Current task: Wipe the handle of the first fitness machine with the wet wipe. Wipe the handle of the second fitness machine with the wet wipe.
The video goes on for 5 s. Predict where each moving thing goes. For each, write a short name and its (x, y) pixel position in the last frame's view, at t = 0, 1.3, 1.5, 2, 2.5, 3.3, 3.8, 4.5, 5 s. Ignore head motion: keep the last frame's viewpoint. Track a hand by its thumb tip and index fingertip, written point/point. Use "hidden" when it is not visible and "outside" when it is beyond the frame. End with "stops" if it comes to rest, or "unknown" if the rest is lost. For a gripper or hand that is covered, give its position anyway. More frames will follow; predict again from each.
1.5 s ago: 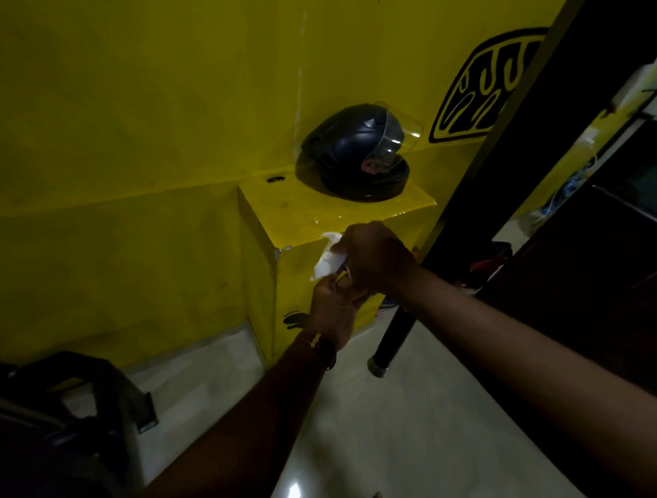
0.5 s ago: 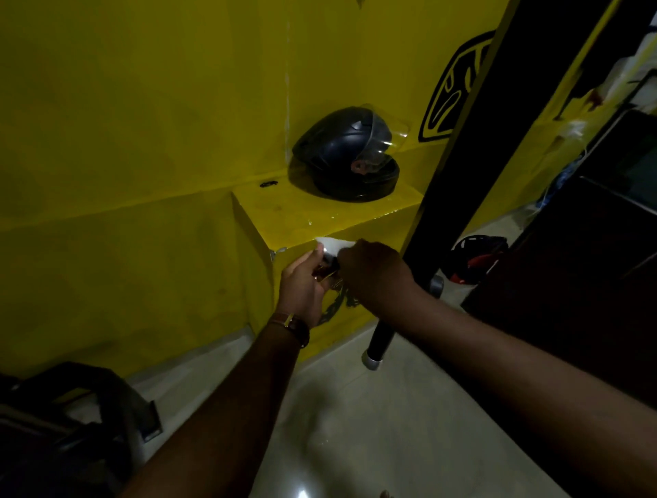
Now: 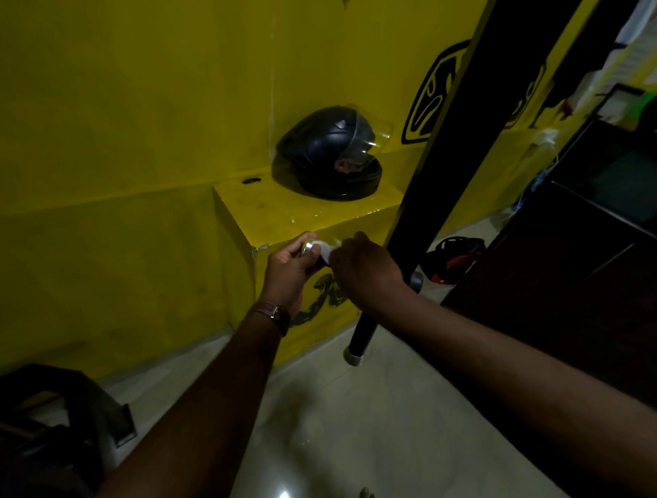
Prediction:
white wet wipe: (325, 249) (334, 250) (336, 250) hidden hidden (293, 393) outside hidden hidden
left hand: (316, 250)/(313, 235) (316, 253)/(315, 234) (312, 250)/(312, 236) (314, 250)/(318, 238) (315, 249)/(309, 244) (257, 415)/(238, 412) unknown
right hand: (332, 255)/(332, 251) (318, 245)/(319, 246) (353, 291)/(353, 292) (347, 295)/(344, 282) (350, 271)/(344, 265) (280, 380)/(286, 368) unknown

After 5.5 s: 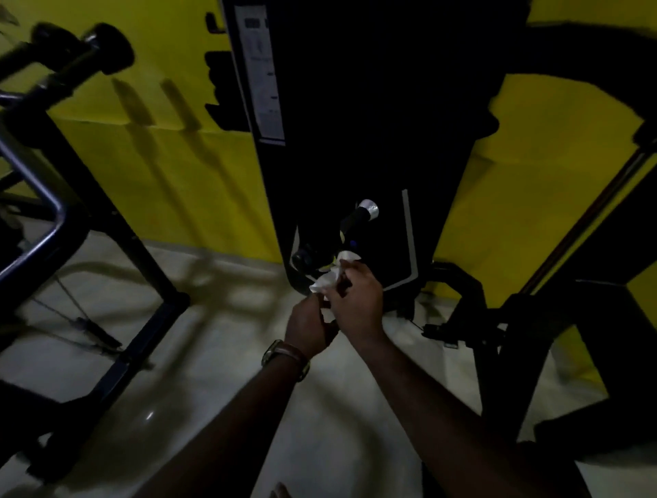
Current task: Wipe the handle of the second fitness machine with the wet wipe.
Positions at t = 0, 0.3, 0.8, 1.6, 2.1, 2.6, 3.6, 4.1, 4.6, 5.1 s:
white wet wipe: (332, 276) (341, 286) (334, 270) (318, 285) (346, 279) (323, 295) (335, 283) (348, 289) (345, 282) (318, 283)
left hand: (340, 319)/(330, 303) (336, 308)/(337, 305) (340, 317)/(345, 301) (347, 323)/(345, 307) (351, 320)/(346, 301) (329, 305)/(332, 301) (349, 322)/(345, 307) (352, 323)/(348, 306) (351, 324)/(347, 306) (342, 326)/(345, 320)
right hand: (328, 286)/(339, 268) (348, 297)/(345, 287) (338, 270)/(341, 263) (334, 261)/(324, 266) (339, 283)/(335, 281) (324, 290)/(338, 294) (335, 282)/(340, 270) (342, 294)/(334, 283) (342, 288)/(336, 285) (320, 287)/(334, 284)

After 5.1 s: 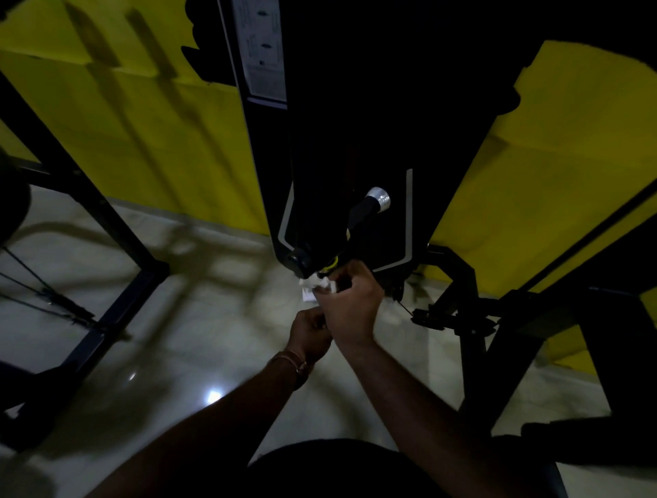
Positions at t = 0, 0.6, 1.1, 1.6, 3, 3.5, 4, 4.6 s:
white wet wipe: (315, 286) (339, 317) (346, 285) (318, 293) (338, 305) (333, 322) (336, 321) (345, 286)
left hand: (338, 328)/(342, 323) (344, 325)/(345, 313) (351, 328)/(347, 310) (352, 327)/(345, 312) (346, 330)/(348, 319) (341, 322)/(345, 323) (347, 333)/(343, 311) (342, 334)/(338, 306)
right hand: (317, 290)/(334, 289) (339, 312)/(352, 301) (336, 285)/(330, 285) (318, 295)/(317, 294) (334, 307)/(348, 304) (329, 317)/(338, 323) (338, 316)/(347, 316) (347, 304)/(343, 293)

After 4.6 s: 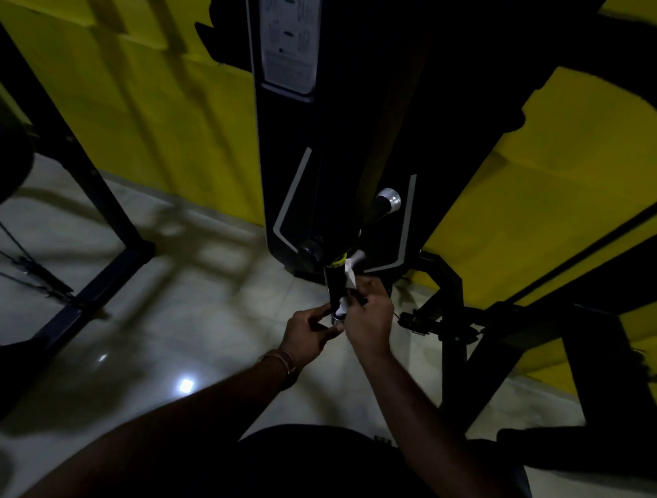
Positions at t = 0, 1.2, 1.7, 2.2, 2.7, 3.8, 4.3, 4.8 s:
white wet wipe: (349, 281) (328, 318) (352, 301) (330, 295) (339, 280) (343, 302) (342, 319) (351, 308)
left hand: (340, 329)/(338, 300) (325, 337)/(338, 313) (342, 329)/(338, 303) (341, 328)/(339, 320) (347, 327)/(338, 305) (341, 310)/(337, 298) (341, 308)/(337, 297) (340, 302)/(332, 286)
right hand: (349, 299)/(346, 288) (337, 304)/(332, 308) (355, 291)/(354, 285) (323, 280)/(316, 283) (344, 269)/(347, 281) (352, 312)/(340, 305) (350, 309)/(344, 307) (355, 305)/(353, 309)

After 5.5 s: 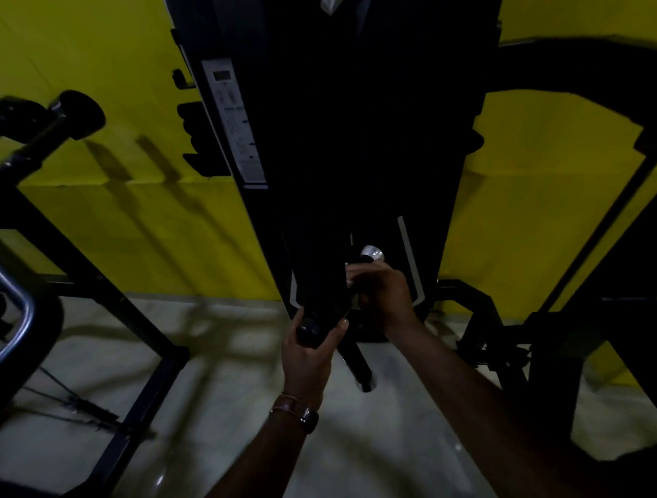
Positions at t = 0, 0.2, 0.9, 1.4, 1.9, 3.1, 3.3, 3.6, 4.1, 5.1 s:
white wet wipe: (349, 275) (367, 262) (361, 279) (358, 304) (358, 277) (378, 253) (353, 254) (359, 262) (356, 263) (341, 272)
left hand: (345, 325)/(329, 306) (349, 327)/(334, 311) (347, 325)/(330, 313) (352, 316)/(322, 305) (356, 313)/(330, 299) (349, 314)/(325, 303) stops
right hand: (352, 282)/(344, 276) (381, 268)/(369, 259) (354, 292)/(353, 283) (350, 296)/(342, 289) (359, 286)/(358, 273) (371, 261)/(366, 255) (365, 248)/(355, 250) (340, 303)/(340, 272) (369, 259)/(354, 256) (354, 298)/(344, 276)

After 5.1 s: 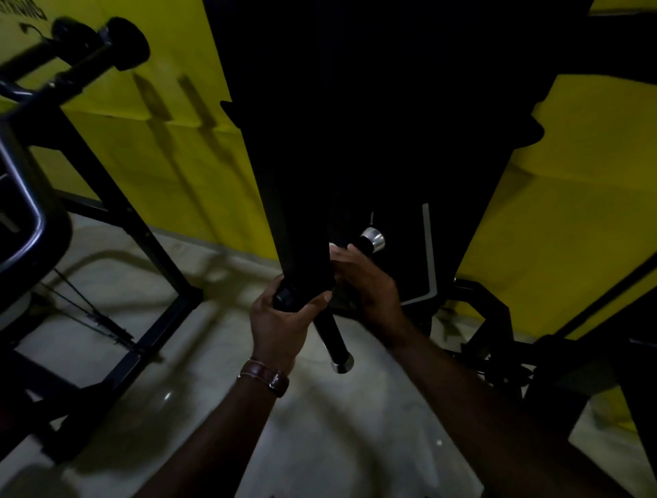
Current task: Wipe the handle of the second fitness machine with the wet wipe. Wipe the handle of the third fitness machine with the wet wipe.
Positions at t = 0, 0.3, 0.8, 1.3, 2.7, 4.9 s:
white wet wipe: (333, 249) (347, 243) (368, 235) (341, 246) (379, 231) outside
left hand: (329, 295)/(310, 277) (328, 299)/(309, 280) (328, 299)/(311, 279) (329, 300)/(309, 278) (328, 301)/(310, 278) outside
right hand: (341, 279)/(333, 253) (368, 251)/(350, 239) (385, 240)/(373, 239) (371, 254)/(358, 238) (382, 242)/(376, 239) outside

